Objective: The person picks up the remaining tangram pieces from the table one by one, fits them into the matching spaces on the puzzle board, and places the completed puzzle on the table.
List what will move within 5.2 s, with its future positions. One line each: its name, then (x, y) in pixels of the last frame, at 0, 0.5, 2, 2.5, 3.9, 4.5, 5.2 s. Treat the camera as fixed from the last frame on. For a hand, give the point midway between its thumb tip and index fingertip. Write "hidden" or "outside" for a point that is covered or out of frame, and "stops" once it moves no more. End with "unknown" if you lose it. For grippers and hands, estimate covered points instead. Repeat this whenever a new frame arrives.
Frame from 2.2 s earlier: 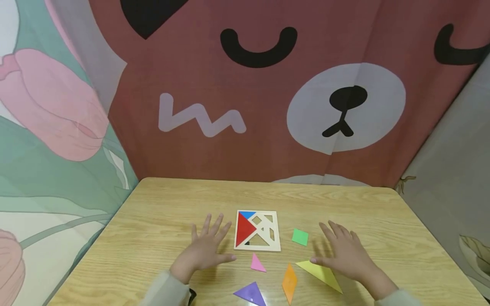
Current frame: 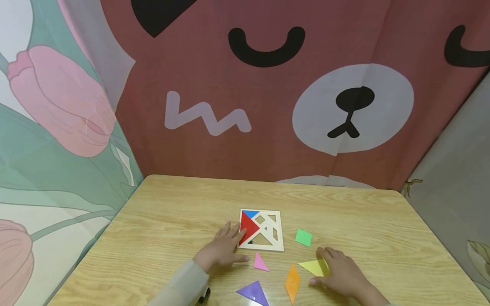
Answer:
large yellow triangle tangram piece: (318, 269) (318, 269) (316, 266) (314, 265) (314, 264) (307, 259) (299, 253)
right hand: (315, 267) (316, 267) (323, 268) (323, 268) (323, 258) (318, 252) (311, 246)

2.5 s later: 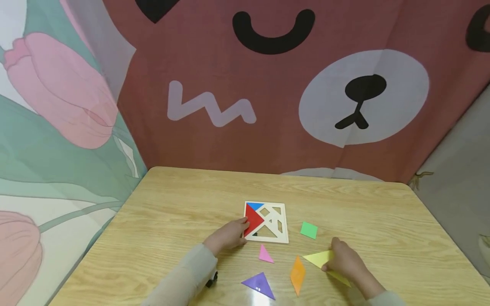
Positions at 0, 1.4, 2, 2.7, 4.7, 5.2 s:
large yellow triangle tangram piece: (321, 261) (322, 261) (315, 255) (307, 249) (286, 239) (282, 236)
right hand: (328, 262) (328, 252) (324, 246) (316, 239) (295, 230) (291, 227)

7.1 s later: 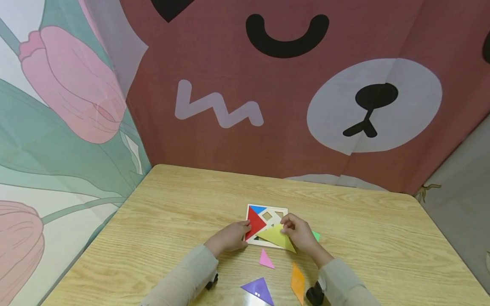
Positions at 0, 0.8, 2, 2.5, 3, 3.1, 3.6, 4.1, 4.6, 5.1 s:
large yellow triangle tangram piece: (276, 236) (273, 234) (268, 236) (267, 235) (267, 235) stops
right hand: (284, 228) (279, 226) (273, 227) (272, 227) (271, 227) (271, 227) (271, 227) (270, 227) (269, 229) (269, 231)

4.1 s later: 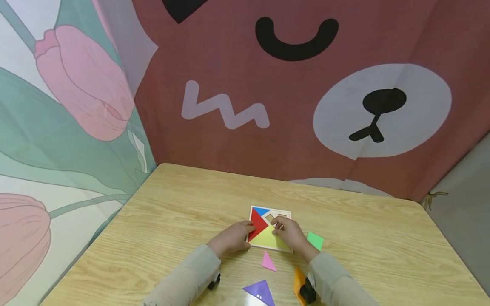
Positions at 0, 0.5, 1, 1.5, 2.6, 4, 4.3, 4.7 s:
right hand: (273, 229) (272, 232) (273, 234) (276, 235) (288, 254) (300, 281) stops

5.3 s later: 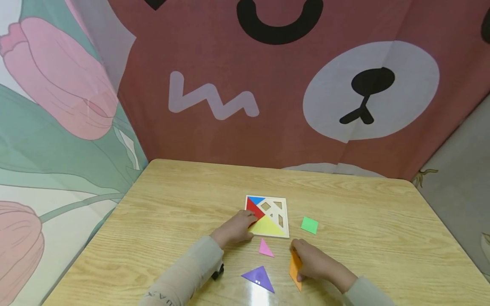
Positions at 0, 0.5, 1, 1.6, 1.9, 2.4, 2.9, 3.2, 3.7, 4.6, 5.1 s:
orange parallelogram tangram piece: (295, 269) (292, 267) (291, 265) (293, 261) (293, 256) (293, 249) (292, 244) (291, 241) (291, 235) (288, 228) (286, 221)
right hand: (297, 267) (294, 261) (293, 258) (295, 250) (298, 246) (298, 238) (298, 233) (296, 229) (296, 224) (292, 216) (289, 211)

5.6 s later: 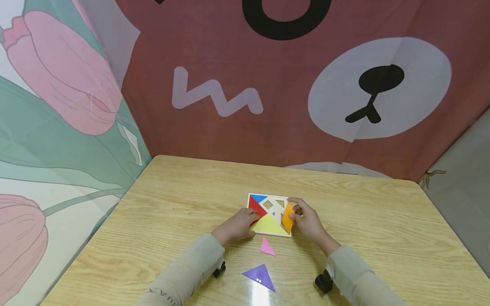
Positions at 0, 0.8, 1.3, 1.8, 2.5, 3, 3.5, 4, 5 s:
right hand: (291, 208) (288, 207) (285, 208) (285, 211) (283, 215) (284, 217) (283, 217) (285, 217) (290, 221)

